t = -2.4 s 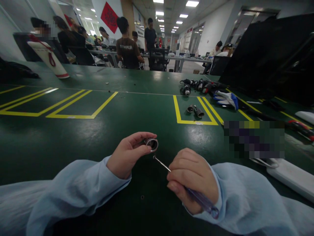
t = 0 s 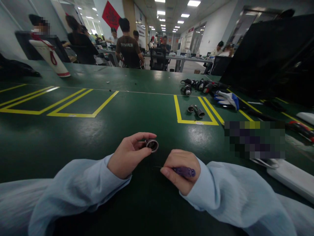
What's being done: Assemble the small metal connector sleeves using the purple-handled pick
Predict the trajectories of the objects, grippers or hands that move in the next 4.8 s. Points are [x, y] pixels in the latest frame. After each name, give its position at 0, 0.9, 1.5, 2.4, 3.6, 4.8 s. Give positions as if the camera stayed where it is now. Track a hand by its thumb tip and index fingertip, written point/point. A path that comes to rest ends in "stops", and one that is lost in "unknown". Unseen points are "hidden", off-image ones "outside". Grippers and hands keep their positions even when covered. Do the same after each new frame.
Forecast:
small metal connector sleeve: [152, 146] [154, 150] [158, 155] [156, 154] [156, 153] [153, 151]
purple-handled pick: [177, 170] [183, 159] [183, 157] [180, 162] [182, 158] [183, 178]
left hand: [157, 149]/[156, 137] [158, 154]/[156, 142] [161, 162]/[162, 150] [159, 160]/[158, 148] [158, 157]/[157, 146] [156, 151]/[158, 145]
right hand: [163, 171]/[166, 178] [168, 157]/[170, 168] [171, 154]/[173, 166] [166, 161]/[170, 171] [170, 156]/[173, 166] [166, 173]/[162, 173]

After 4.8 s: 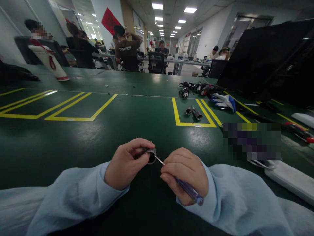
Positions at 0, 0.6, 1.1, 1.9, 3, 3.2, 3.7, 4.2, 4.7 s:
small metal connector sleeve: [150, 155] [114, 116] [98, 98] [146, 126] [144, 128] [145, 127] [144, 128] stops
purple-handled pick: [180, 182] [171, 158] [167, 119] [162, 128] [158, 128] [161, 128] [158, 128] [163, 130] [164, 129]
right hand: [163, 177]/[159, 177] [161, 158]/[158, 159] [161, 117]/[158, 118] [167, 113]/[162, 127] [160, 124]/[156, 130] [159, 124]/[155, 130] [160, 124]/[156, 129] [159, 125]/[155, 132] [158, 125]/[154, 132]

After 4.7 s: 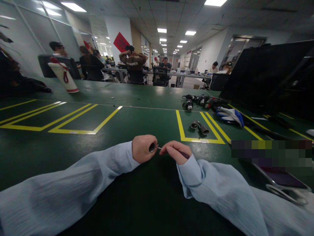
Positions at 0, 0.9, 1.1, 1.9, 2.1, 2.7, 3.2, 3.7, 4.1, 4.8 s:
purple-handled pick: [173, 151] [171, 152] [170, 151] [168, 148] stops

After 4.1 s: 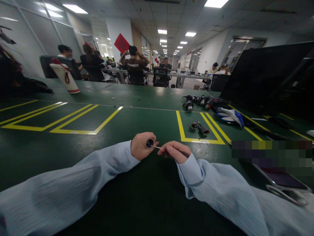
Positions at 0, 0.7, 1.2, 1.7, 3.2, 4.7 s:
small metal connector sleeve: [150, 144] [151, 148] [152, 148] [151, 147] [152, 152] [152, 151]
left hand: [158, 142]/[153, 146] [157, 148]/[155, 150] [158, 147]/[155, 149] [158, 147]/[155, 149] [160, 153]/[156, 154] [160, 151]/[156, 153]
right hand: [166, 147]/[160, 153] [169, 143]/[165, 151] [168, 146]/[163, 155] [169, 143]/[165, 149] stops

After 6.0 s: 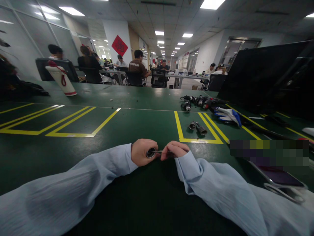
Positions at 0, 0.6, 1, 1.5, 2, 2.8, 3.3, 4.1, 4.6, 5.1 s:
purple-handled pick: [168, 152] [168, 151] [167, 150] [168, 153] [167, 149] [167, 151] [167, 150] [174, 152] [179, 146] [187, 139]

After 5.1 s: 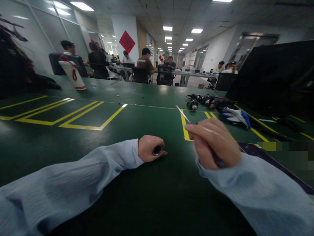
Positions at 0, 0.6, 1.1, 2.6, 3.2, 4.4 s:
small metal connector sleeve: [156, 150] [159, 159] [159, 154] [158, 147] [158, 149] [156, 144]
purple-handled pick: [199, 136] [168, 143] [165, 144] [175, 146] [176, 149] [174, 145]
left hand: [168, 154]/[161, 152] [172, 166]/[164, 163] [168, 171]/[161, 156] [164, 148]/[162, 150] [160, 150]/[161, 150] [162, 144]/[160, 146]
right hand: [193, 145]/[180, 134] [163, 146]/[162, 145] [161, 161]/[165, 160] [176, 143]/[175, 142] [176, 148]/[172, 150] [174, 145]/[171, 143]

